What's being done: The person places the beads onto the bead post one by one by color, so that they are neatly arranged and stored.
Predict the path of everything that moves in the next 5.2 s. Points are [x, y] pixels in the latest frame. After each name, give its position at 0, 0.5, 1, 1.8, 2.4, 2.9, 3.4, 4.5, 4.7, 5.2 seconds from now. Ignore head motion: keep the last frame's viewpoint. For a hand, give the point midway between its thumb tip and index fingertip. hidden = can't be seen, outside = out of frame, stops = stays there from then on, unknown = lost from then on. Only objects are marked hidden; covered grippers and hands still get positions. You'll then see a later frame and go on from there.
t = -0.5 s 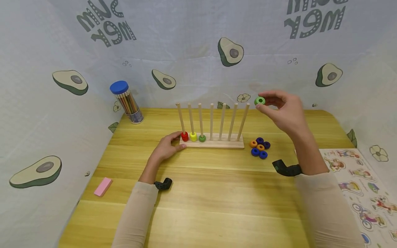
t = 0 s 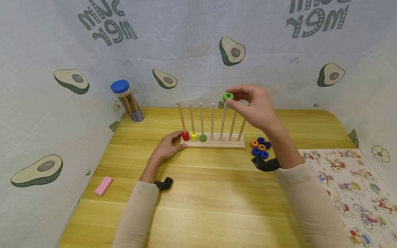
green bead: [228, 97] [205, 101] [201, 103] [203, 135] stops
purple bead: [267, 145] [267, 145] [267, 145] [267, 145] [267, 145] [267, 145] [267, 145] [271, 143] [273, 137] [270, 115]
right hand: [234, 96] [212, 101] [206, 103] [230, 99] [272, 109] [280, 129] [279, 139] [278, 142] [281, 137] [276, 116]

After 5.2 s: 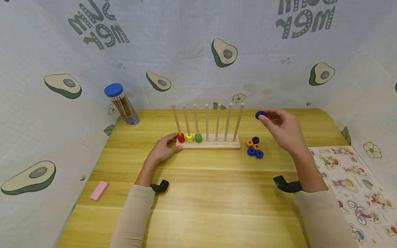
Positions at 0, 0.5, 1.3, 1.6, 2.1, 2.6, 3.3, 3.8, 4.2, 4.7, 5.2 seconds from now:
purple bead: [261, 115] [235, 98] [207, 103] [206, 138] stops
purple bead: [256, 140] [256, 140] [256, 140] [256, 140] [256, 140] [256, 140] [256, 140] [256, 140] [256, 140] [256, 138] [260, 129]
right hand: [269, 115] [241, 98] [214, 104] [213, 104] [227, 102] [257, 108] [266, 128] [265, 136] [264, 139] [264, 138] [268, 128]

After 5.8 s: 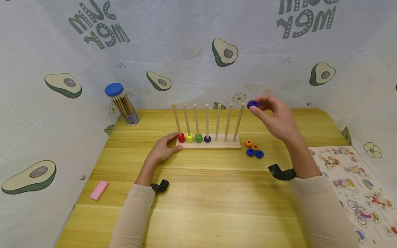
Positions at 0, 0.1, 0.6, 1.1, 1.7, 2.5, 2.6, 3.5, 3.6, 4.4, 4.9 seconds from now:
purple bead: [252, 105] [246, 102] [217, 102] [208, 103] [207, 136] stops
blue bead: [259, 154] [259, 154] [259, 154] [259, 154] [259, 154] [259, 154] [259, 154] [259, 154] [259, 154] [260, 153] [262, 145]
right hand: [260, 106] [254, 103] [223, 103] [215, 104] [216, 105] [261, 112] [264, 118] [269, 149] [268, 150] [267, 155] [269, 146]

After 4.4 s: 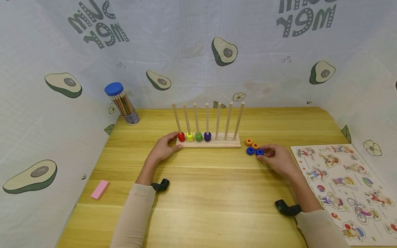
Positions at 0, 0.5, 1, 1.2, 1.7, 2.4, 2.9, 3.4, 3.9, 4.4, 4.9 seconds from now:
blue bead: [260, 152] [262, 144] [261, 120] [257, 108] [232, 100] [219, 103] [216, 138] stops
right hand: [267, 153] [269, 145] [269, 120] [263, 109] [239, 100] [226, 103] [228, 102] [255, 105] [262, 128] [261, 143] [258, 150]

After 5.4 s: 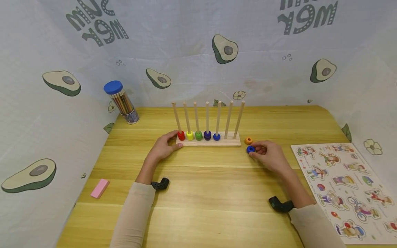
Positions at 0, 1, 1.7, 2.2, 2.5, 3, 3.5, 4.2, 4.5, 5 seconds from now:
blue bead: [251, 149] [254, 131] [241, 100] [225, 99] [220, 101] [217, 133] stops
right hand: [259, 151] [262, 131] [248, 101] [231, 98] [226, 101] [227, 101] [249, 101] [264, 128] [264, 135] [263, 140]

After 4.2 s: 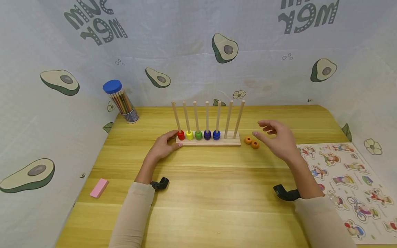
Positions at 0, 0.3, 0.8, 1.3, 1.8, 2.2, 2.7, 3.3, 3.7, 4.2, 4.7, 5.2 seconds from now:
orange bead: [255, 145] [255, 145] [255, 145] [255, 143] [258, 142] [261, 133] [260, 111] [242, 98] [234, 99] [231, 104] [226, 137] [226, 137]
right hand: [264, 128] [264, 135] [263, 140] [262, 143] [264, 143] [268, 133] [265, 112] [248, 97] [240, 99] [238, 104] [248, 101] [264, 116]

